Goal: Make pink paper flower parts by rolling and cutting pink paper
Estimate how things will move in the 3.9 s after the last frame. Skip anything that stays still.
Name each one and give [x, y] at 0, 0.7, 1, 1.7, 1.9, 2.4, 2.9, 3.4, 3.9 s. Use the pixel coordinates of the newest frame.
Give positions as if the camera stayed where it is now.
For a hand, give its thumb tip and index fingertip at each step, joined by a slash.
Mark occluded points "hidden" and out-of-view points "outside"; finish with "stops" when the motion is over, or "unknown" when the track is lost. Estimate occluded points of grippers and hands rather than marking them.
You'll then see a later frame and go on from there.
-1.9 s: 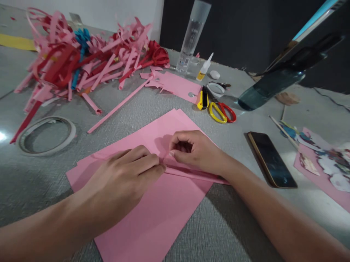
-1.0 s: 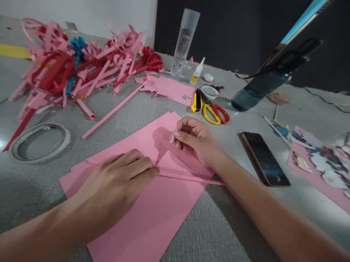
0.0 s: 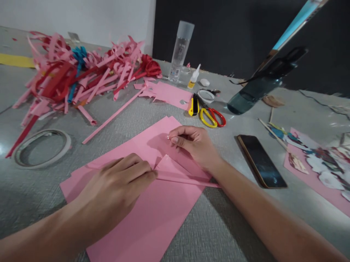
small white tape backing strip: [170, 138] [176, 144] [182, 133] hidden hidden hidden hidden hidden hidden
left hand: [141, 180]/[156, 182] [144, 179]/[156, 180] [143, 179]/[156, 180] [145, 180]/[155, 182] [144, 180]/[155, 182] [145, 179]/[156, 180] [143, 179]/[153, 180] [142, 179]/[154, 179] [143, 175]/[160, 167]
right hand: [169, 138]/[170, 139] [172, 142]/[175, 139] [180, 130]/[185, 119] [177, 136]/[179, 128] [178, 136]/[182, 128] [193, 124]/[191, 112] [190, 122]/[183, 113] [172, 186]/[161, 183] [175, 182]/[168, 185]

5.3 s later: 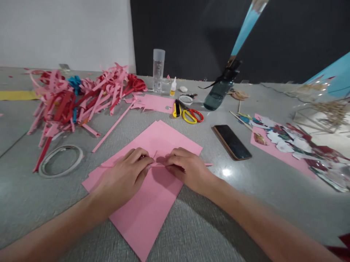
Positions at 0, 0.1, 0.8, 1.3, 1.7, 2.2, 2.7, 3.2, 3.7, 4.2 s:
rolled pink paper tube: [156, 164] [157, 164] [156, 161] [158, 158] [157, 155] [159, 152] [160, 150] [161, 148] [158, 149] [159, 151]
left hand: [146, 166]/[155, 163] [145, 166]/[155, 165] [145, 166]/[152, 165] [150, 166]/[154, 156] [151, 169]/[156, 158] [152, 166]/[158, 153] [153, 168]/[160, 154] [153, 161]/[161, 148] [153, 150]/[159, 149] [154, 151]/[156, 153]
right hand: [169, 165]/[165, 170] [169, 165]/[166, 170] [169, 162]/[160, 163] [169, 160]/[161, 159] [167, 157]/[163, 159] [167, 155]/[163, 155] [173, 151]/[164, 153] [169, 152]/[164, 149] [172, 150]/[166, 150] [174, 153]/[166, 153]

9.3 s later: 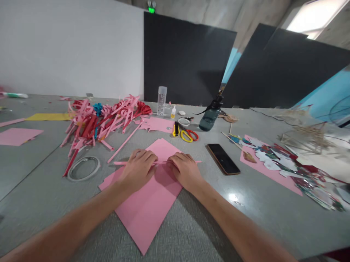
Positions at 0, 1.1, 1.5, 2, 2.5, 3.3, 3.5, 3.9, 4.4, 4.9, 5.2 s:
red paper flower with pink stem: [134, 116] [134, 116] [134, 116] [134, 116] [134, 116] [134, 116] [134, 116] [134, 116] [134, 116] [130, 112] [115, 101]
left hand: [154, 164]/[157, 162] [154, 162]/[157, 164] [155, 164]/[158, 162] [152, 162]/[157, 164] [154, 163]/[158, 163] [140, 140]/[142, 134] [112, 137]/[110, 132] [115, 139]/[116, 135] [120, 132]/[120, 127] [115, 119]/[112, 123] [119, 116]/[114, 121]

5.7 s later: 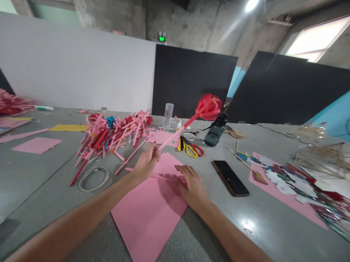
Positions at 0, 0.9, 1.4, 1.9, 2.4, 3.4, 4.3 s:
rolled pink paper tube: [164, 177] [164, 177] [164, 177] [166, 178] [179, 174] [198, 165] [197, 165]
red paper flower with pink stem: [185, 126] [198, 165] [181, 140] [156, 137] [136, 135] stops
pink paper sheet: [154, 201] [154, 201] [154, 201] [154, 201] [157, 202] [163, 199] [170, 183]
stack of pink paper sheets: [155, 204] [155, 204] [155, 204] [155, 204] [156, 203] [162, 201] [168, 185]
left hand: [158, 148]/[157, 152] [161, 165]/[160, 164] [150, 146]/[149, 148] unknown
right hand: [178, 181]/[173, 174] [204, 164]/[197, 167] [193, 167]/[187, 163] [182, 182]/[173, 179] [190, 179]/[184, 173] [209, 172]/[200, 162] [183, 185]/[186, 176]

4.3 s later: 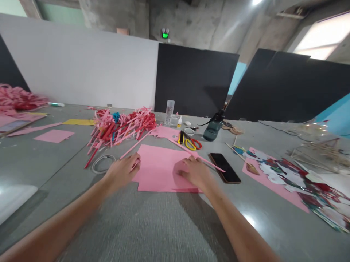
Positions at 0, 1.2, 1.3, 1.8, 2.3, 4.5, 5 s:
pink paper sheet: [167, 168] [167, 167] [165, 166] [165, 166] [168, 166] [168, 168] [168, 182]
left hand: [136, 165]/[138, 164] [151, 189]/[150, 188] [150, 185]/[150, 187] [151, 189]/[152, 185] [149, 178]/[149, 179] [141, 157]/[139, 164] [139, 155]/[145, 156]
right hand: [180, 171]/[182, 164] [190, 164]/[188, 152] [190, 164]/[187, 153] [191, 165]/[187, 155] [192, 165]/[188, 155] [194, 163]/[197, 152] unknown

